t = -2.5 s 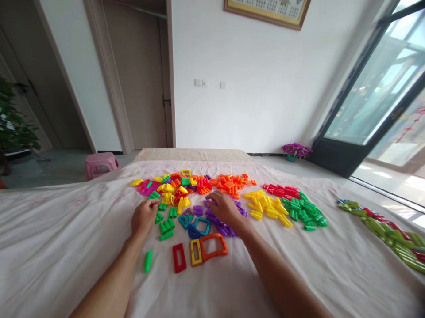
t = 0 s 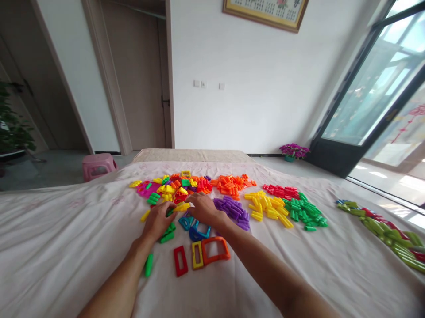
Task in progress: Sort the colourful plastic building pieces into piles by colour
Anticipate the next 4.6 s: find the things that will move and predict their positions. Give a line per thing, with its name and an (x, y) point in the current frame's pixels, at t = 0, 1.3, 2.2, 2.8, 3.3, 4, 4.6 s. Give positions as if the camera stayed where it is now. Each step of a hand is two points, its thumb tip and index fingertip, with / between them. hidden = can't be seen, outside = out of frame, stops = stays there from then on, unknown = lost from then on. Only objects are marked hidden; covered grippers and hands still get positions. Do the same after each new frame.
bunch of green blocks: (170, 229) (170, 229) (170, 229) (170, 229) (170, 229) (175, 236) hidden
left hand: (177, 211)/(176, 208) (178, 210)/(178, 207) (166, 206)/(167, 206) (158, 206)/(159, 205) stops
right hand: (190, 209)/(186, 203) (227, 201)/(223, 198) (231, 191)/(231, 194) (224, 201)/(221, 199) (167, 255)/(164, 237) (176, 239)/(168, 232) (287, 190)/(284, 185)

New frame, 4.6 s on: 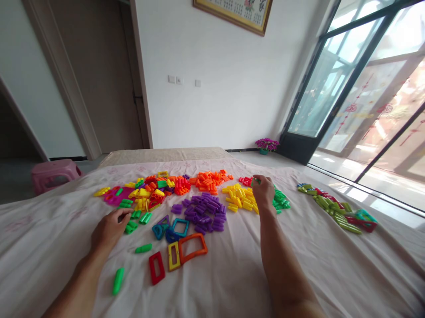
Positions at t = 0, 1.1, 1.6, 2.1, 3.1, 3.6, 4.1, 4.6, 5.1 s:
narrow green block: (143, 248) (141, 247) (166, 210) (166, 212) (263, 215) stops
green ridged block: hidden hidden hidden hidden (136, 231) (138, 230) (145, 230) (147, 222) (160, 218)
left hand: (130, 213)/(132, 211) (138, 213)/(136, 215) (151, 216)/(149, 214) (162, 217)/(163, 210) (133, 220)/(133, 214) (135, 228)/(140, 222) (143, 232)/(147, 223) (148, 226)/(148, 224) (161, 222)/(161, 219)
right hand: (256, 180)/(254, 176) (143, 250)/(141, 247) (168, 215)/(164, 210) (168, 216)/(165, 210) (247, 181)/(246, 174) (205, 188)/(198, 187) (189, 204)/(180, 204) (184, 210)/(174, 210) (165, 222)/(161, 214)

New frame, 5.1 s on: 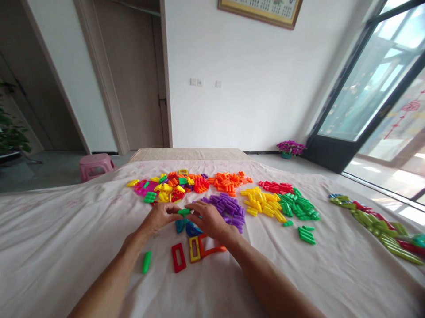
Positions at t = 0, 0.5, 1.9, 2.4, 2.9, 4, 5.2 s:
green ridged block: (184, 212) (221, 184) (283, 188) stops
small yellow peg block: (140, 216) (140, 216) (168, 211) (189, 210) hidden hidden hidden
green ridged block: (167, 207) (167, 207) (167, 207) (167, 207) (167, 207) (160, 208) (179, 207)
yellow plastic block: hidden hidden hidden hidden hidden (166, 205) (209, 196)
left hand: (183, 217)/(183, 214) (166, 208)/(166, 207) (173, 203)/(170, 202) (189, 204)/(186, 201) (161, 202)/(161, 198) (161, 207)/(163, 204) (181, 205)/(179, 203)
right hand: (188, 216)/(184, 209) (221, 186)/(220, 186) (196, 203)/(194, 197) (188, 216)/(183, 201) (246, 185)/(245, 180) (219, 196)/(214, 195) (209, 196)/(205, 190)

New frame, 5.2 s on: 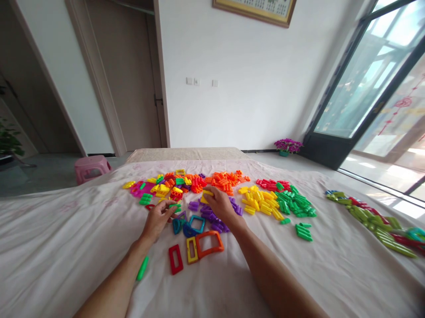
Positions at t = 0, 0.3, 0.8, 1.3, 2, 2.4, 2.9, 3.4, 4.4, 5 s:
green ridged block: (175, 208) (173, 207) (180, 207) (186, 209) (272, 177) hidden hidden hidden hidden hidden
yellow plastic block: (207, 196) (221, 190) hidden hidden hidden hidden hidden hidden hidden hidden
left hand: (178, 206)/(176, 204) (174, 206)/(173, 203) (178, 207)/(176, 204) (185, 212)/(183, 208) (159, 202)/(157, 200) (153, 206)/(152, 199) (152, 207)/(150, 201) (153, 206)/(153, 203) stops
right hand: (206, 195)/(202, 190) (221, 191)/(218, 187) (238, 192)/(237, 189) (189, 213)/(192, 217) (270, 180)/(268, 181) (255, 182)/(257, 180) (257, 174)/(256, 170) (281, 189)/(279, 184) (284, 192)/(285, 195) (289, 192)/(291, 191)

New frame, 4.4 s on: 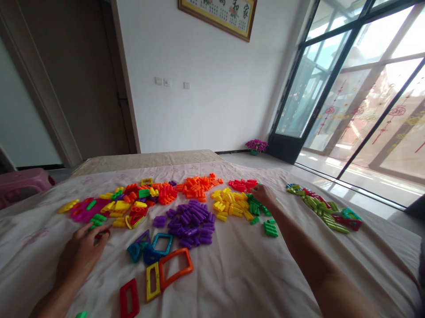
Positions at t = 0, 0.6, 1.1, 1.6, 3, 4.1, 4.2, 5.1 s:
wide green ridged block: (98, 220) (98, 220) (98, 220) (98, 220) (98, 220) (120, 223) (129, 227) (192, 197)
left hand: (104, 232)/(107, 227) (105, 232)/(108, 228) (105, 232)/(108, 228) (105, 231)/(108, 225) (103, 231)/(108, 224) (123, 227)/(120, 219) (131, 230)/(129, 219) (123, 226)/(126, 222)

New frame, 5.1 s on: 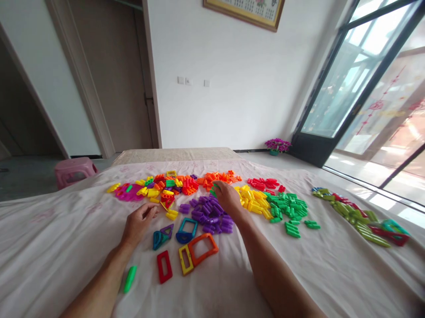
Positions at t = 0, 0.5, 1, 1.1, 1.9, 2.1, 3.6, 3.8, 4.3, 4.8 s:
yellow plastic block: hidden hidden hidden hidden (155, 209) (152, 204) (176, 211) (179, 213) (206, 191) hidden
left hand: (157, 208)/(158, 206) (142, 207)/(142, 200) (156, 211)/(157, 196) (157, 211)/(157, 197) (154, 210)/(157, 207) (154, 206)/(156, 202) (175, 214)/(175, 200) (178, 215)/(178, 200) (172, 216)/(176, 210) (169, 215)/(172, 212)
right hand: (215, 187)/(212, 184) (265, 183)/(264, 178) (206, 196)/(200, 196) (199, 202)/(194, 204) (194, 212)/(189, 213) (193, 210)/(188, 212) (184, 217)/(181, 209) (183, 217)/(180, 207) (208, 193)/(206, 190) (239, 185)/(238, 180)

